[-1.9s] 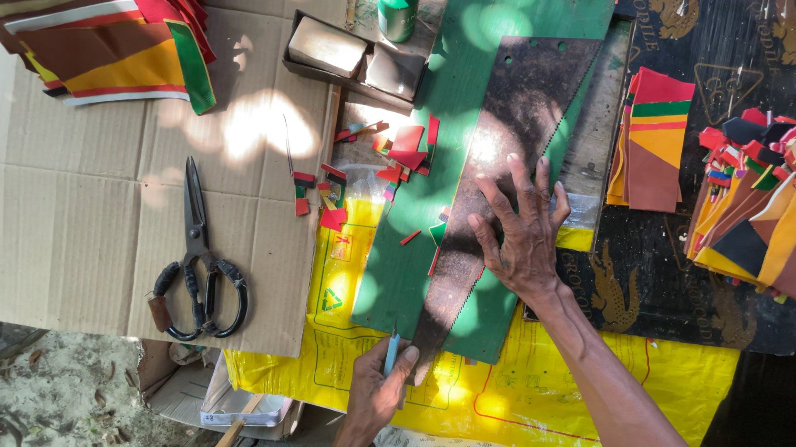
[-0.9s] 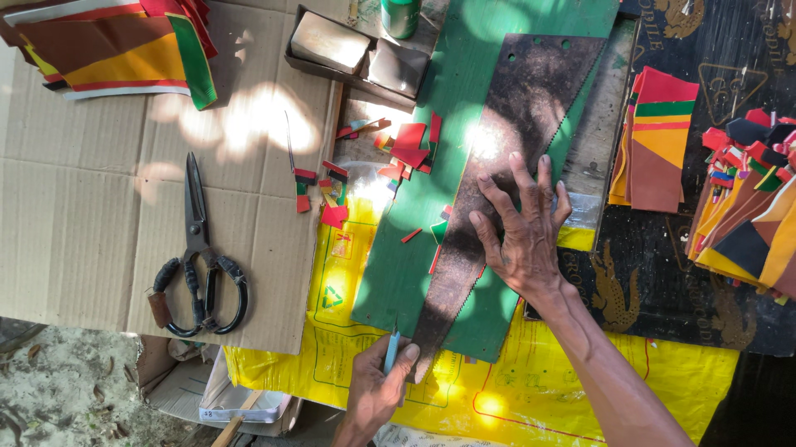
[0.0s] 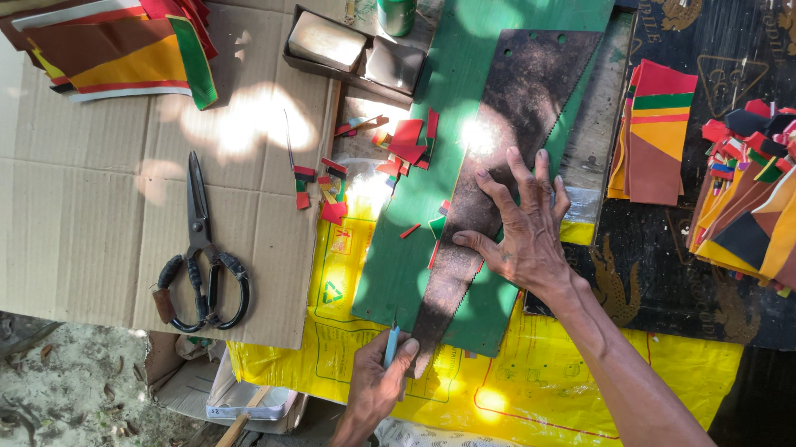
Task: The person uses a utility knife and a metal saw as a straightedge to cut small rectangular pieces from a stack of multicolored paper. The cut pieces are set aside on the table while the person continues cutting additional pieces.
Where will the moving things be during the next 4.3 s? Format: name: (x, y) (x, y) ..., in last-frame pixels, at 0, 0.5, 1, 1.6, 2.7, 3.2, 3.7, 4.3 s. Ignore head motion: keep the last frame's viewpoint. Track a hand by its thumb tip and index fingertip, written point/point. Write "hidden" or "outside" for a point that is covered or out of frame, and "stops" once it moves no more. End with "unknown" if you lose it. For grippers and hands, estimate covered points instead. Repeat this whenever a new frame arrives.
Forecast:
light blue utility knife: (392, 345) (389, 345) (389, 344) (389, 342) (407, 258) (442, 220) (444, 218) (447, 227)
left hand: (415, 344)/(415, 349) (414, 343)/(417, 346) (412, 342)/(416, 345) (412, 341)/(416, 347) (417, 265)/(418, 243) (443, 232)/(448, 224) (443, 226)/(447, 226) (448, 241)/(442, 232)
right hand: (456, 244)/(477, 178) (455, 244)/(477, 177) (455, 244)/(476, 176) (455, 242)/(475, 174) (449, 265)/(457, 209) (456, 258)/(453, 205) stops

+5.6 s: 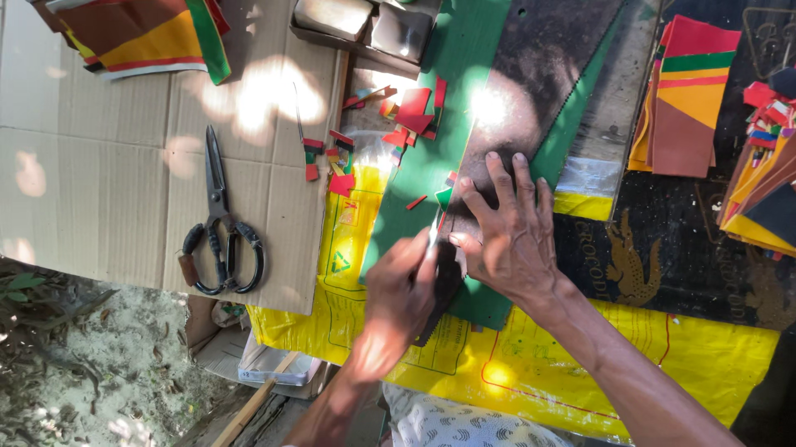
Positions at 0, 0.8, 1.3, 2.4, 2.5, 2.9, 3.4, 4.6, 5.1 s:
light blue utility knife: (433, 240) (447, 197) (447, 214) (425, 252) (441, 221) (450, 198) (448, 213) (446, 209) (449, 203)
left hand: (430, 248)/(432, 230) (444, 214)/(448, 198) (447, 225)/(449, 211) (423, 267)/(427, 245) (438, 235)/(442, 214) (446, 215)/(447, 191) (447, 221)/(452, 207) (443, 223)/(447, 202) (447, 215)/(449, 192)

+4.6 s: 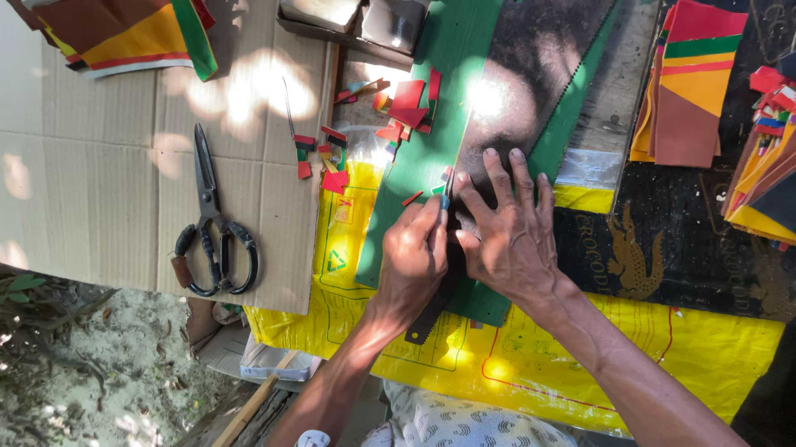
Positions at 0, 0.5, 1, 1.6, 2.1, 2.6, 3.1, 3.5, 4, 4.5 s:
light blue utility knife: (444, 204) (447, 197) (444, 219) (432, 257) (420, 266) (444, 213) (442, 217) (439, 235) (432, 258) (436, 220)
left hand: (441, 218)/(445, 197) (445, 210)/(446, 186) (443, 228)/(445, 218) (430, 275)/(435, 244) (418, 277)/(424, 255) (440, 228)/(444, 208) (443, 223)/(446, 220) (437, 250)/(442, 232) (430, 282)/(433, 256) (434, 235)/(435, 211)

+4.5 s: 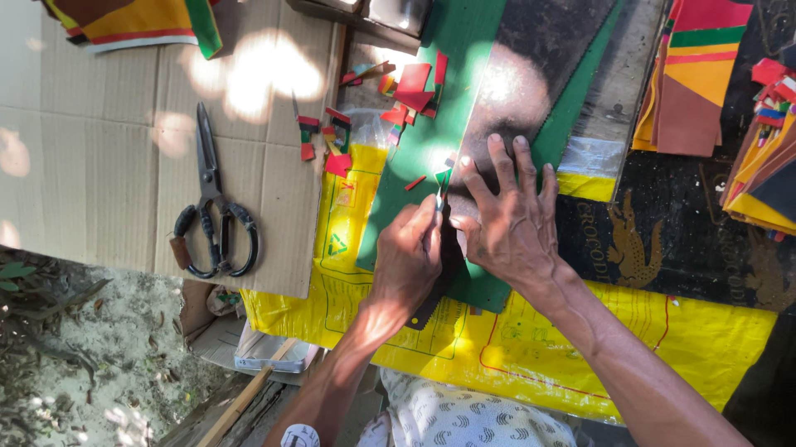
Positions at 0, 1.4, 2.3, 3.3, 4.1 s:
light blue utility knife: (438, 206) (427, 254) (452, 174) (409, 202) (383, 290)
left hand: (435, 221)/(437, 196) (419, 272)/(423, 250) (452, 192)/(450, 171) (425, 207)/(416, 195) (409, 291)/(392, 295)
right hand: (458, 224)/(466, 163) (455, 219)/(463, 159) (465, 212)/(465, 155) (458, 213)/(465, 158) (460, 207)/(472, 148)

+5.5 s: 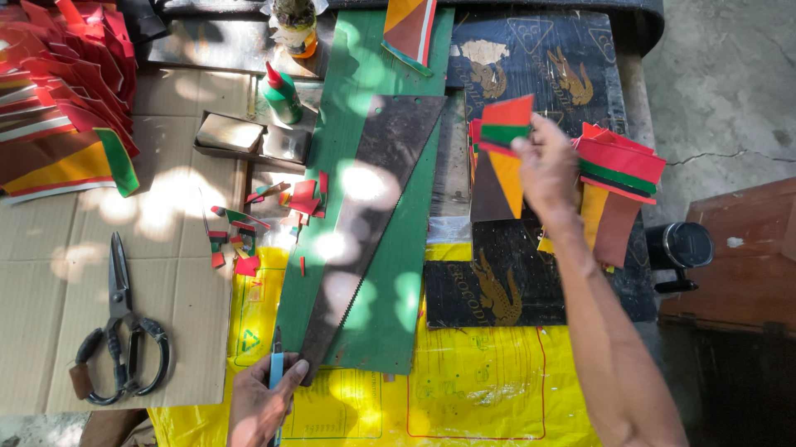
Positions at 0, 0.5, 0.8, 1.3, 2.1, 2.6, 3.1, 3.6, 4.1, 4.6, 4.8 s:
light blue utility knife: (276, 370) (237, 360) (248, 239) (257, 211) (262, 198) (258, 195) (274, 190) (264, 187) (254, 191) (264, 196) (266, 196)
multicolored sheet with black and yellow panels: (505, 147) (494, 164) (487, 164) (482, 161) (497, 168) (489, 155) (487, 155) (490, 156) (494, 160) (496, 160) (486, 164)
left hand: (302, 369)/(300, 369) (260, 350)/(248, 335) (251, 239)/(246, 221) (259, 188)/(266, 182) (269, 190)/(269, 188) (267, 189)/(268, 188) (264, 185)/(268, 190) (264, 180)/(269, 191) (257, 168)/(262, 180) (266, 169)/(274, 191) (263, 167)/(273, 186)
right hand: (509, 144)/(530, 112) (470, 192)/(524, 140) (460, 201)/(515, 148) (457, 217)/(508, 176) (467, 205)/(530, 169) (458, 198)/(519, 160) (458, 200)/(519, 162) (458, 202)/(518, 163) (464, 200)/(523, 162) (462, 203)/(528, 165) (456, 217)/(527, 177)

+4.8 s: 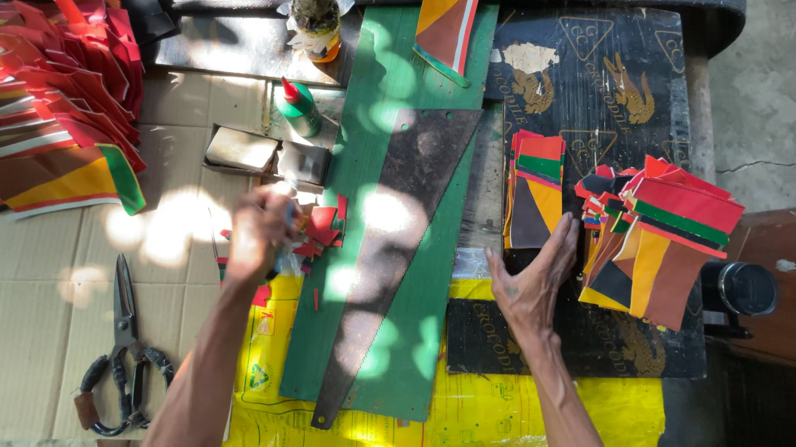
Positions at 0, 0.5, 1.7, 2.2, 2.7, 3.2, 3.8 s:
light blue utility knife: (289, 216) (272, 211) (291, 202) (274, 220) (286, 211) (263, 199) (231, 223)
multicolored sheet with brown and yellow panels: (674, 248) (674, 248) (666, 241) (662, 253) (650, 246) (663, 248) (608, 289)
left hand: (288, 186)/(296, 206) (279, 182)/(289, 198) (278, 197)/(281, 206) (278, 186)/(287, 207) (278, 189)/(281, 207) (280, 189)/(275, 190) (235, 211)/(247, 221)
right hand: (488, 249)/(572, 214) (630, 269)/(667, 246) (643, 259)/(687, 253) (614, 267)/(711, 234) (609, 266)/(704, 231) (650, 254)/(742, 224) (623, 295)/(644, 276)

